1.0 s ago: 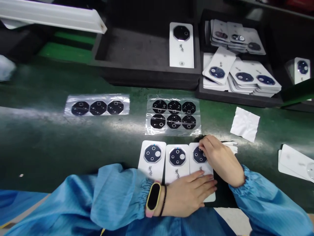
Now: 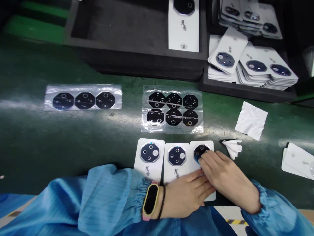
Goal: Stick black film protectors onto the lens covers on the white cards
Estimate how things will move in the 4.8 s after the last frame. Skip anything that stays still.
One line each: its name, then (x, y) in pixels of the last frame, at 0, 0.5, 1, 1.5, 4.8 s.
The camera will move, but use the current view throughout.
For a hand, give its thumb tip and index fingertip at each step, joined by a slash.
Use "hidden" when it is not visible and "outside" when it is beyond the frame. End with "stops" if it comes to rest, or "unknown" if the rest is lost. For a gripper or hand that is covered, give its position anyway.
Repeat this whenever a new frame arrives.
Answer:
blue protective film: (198, 157) (206, 169) (215, 125) (212, 129) (201, 131)
right hand: (210, 162)/(205, 167) (223, 172)/(216, 181) (224, 122)/(224, 126) (224, 124)/(220, 126) (174, 160)/(171, 157)

